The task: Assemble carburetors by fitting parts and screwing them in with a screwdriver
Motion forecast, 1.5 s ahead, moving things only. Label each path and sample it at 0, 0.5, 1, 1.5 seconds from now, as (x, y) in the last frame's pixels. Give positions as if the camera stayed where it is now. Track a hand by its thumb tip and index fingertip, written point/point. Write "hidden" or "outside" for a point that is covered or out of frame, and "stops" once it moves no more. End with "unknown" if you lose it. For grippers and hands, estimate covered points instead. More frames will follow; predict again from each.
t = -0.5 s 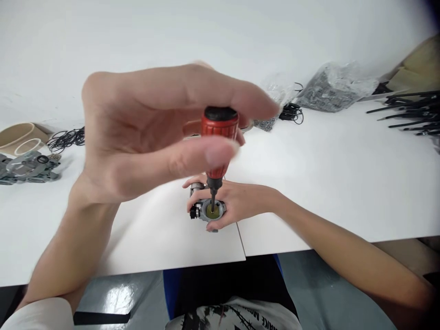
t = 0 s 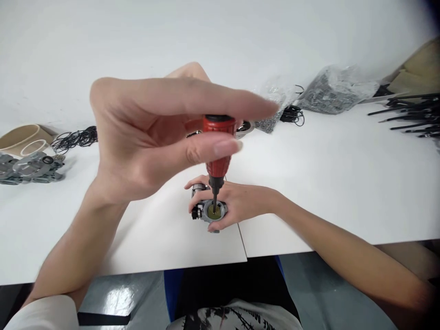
right hand: (210, 230)/(190, 213) (210, 230)/(191, 213) (210, 230)/(191, 214) (226, 212)/(198, 181)

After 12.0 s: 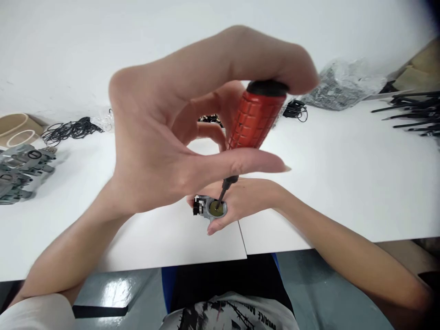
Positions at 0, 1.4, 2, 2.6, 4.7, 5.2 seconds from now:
right hand: (210, 235)/(193, 208) (208, 233)/(193, 208) (209, 230)/(193, 207) (208, 229)/(192, 208) (218, 213)/(207, 196) (214, 204)/(215, 198)

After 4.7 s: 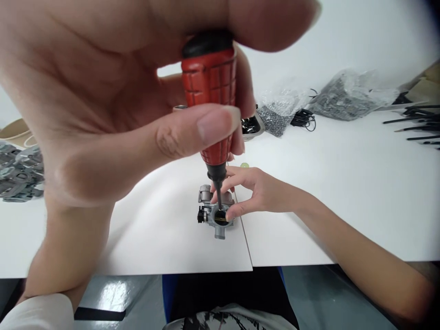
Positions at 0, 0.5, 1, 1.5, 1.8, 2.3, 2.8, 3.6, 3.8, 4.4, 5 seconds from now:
right hand: (226, 221)/(215, 203) (222, 212)/(223, 206) (233, 223)/(228, 214) (234, 227)/(229, 223) stops

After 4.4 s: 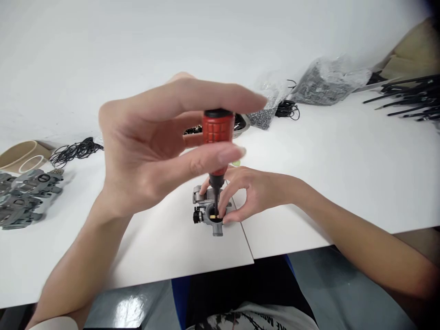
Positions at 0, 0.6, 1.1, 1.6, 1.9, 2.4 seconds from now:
red-handled screwdriver: (218, 151) hidden hidden (213, 148) (207, 152) (215, 148)
gray metal carburetor: (212, 210) (212, 211) (212, 211) (201, 219) stops
right hand: (225, 222)/(221, 219) (225, 223)/(221, 219) (224, 223)/(221, 219) (259, 80)/(239, 77) (213, 96)/(186, 121) (168, 95)/(240, 108)

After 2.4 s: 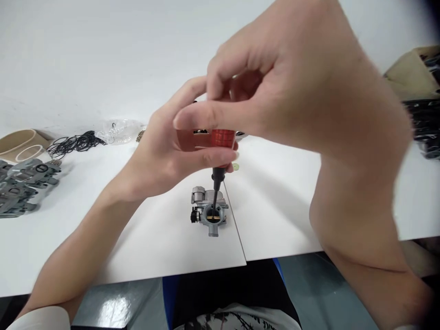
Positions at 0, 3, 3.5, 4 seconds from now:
red-handled screwdriver: (221, 151) (223, 154) (219, 157) (213, 158)
left hand: (242, 160)/(242, 96) (241, 172)/(259, 106) (224, 163)/(253, 124) (236, 166)/(252, 122)

